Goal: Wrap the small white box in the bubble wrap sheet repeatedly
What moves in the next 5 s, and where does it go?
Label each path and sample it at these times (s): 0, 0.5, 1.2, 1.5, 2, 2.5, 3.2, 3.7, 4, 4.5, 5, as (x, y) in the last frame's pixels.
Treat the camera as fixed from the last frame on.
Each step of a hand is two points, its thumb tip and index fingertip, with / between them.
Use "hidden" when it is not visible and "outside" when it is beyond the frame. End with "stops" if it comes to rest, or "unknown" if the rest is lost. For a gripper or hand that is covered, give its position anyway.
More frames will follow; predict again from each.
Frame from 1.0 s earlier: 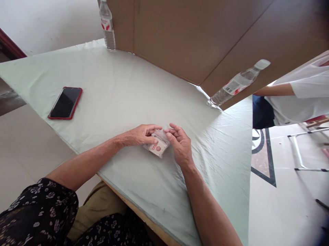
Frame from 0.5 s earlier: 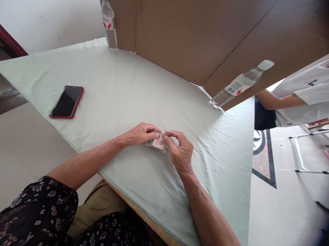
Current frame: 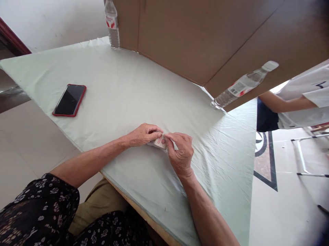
small white box: (160, 141) (160, 139) (160, 139) (160, 139) (164, 136) (164, 136) (163, 137) (164, 142) (162, 143) (161, 151) (158, 150)
bubble wrap sheet: (161, 141) (161, 139) (161, 138) (163, 140) (165, 137) (165, 136) (164, 136) (166, 140) (167, 140) (168, 136) (166, 136)
left hand: (161, 135)/(164, 138) (159, 131)/(161, 135) (159, 132)/(160, 135) (159, 132)/(160, 135) (160, 133)/(160, 124) (160, 140)/(162, 124) (160, 141)/(165, 125) (162, 143)/(167, 127) (164, 148)/(169, 127) (163, 142)/(166, 127) (157, 134)/(164, 130)
right hand: (168, 136)/(165, 137) (167, 142)/(167, 136) (159, 143)/(160, 136) (157, 145)/(165, 132) (162, 142)/(172, 126) (167, 139)/(170, 133) (169, 139)/(166, 137) (174, 138)/(171, 138) (179, 130)/(176, 130) (182, 108)/(180, 109) (165, 132)/(171, 138)

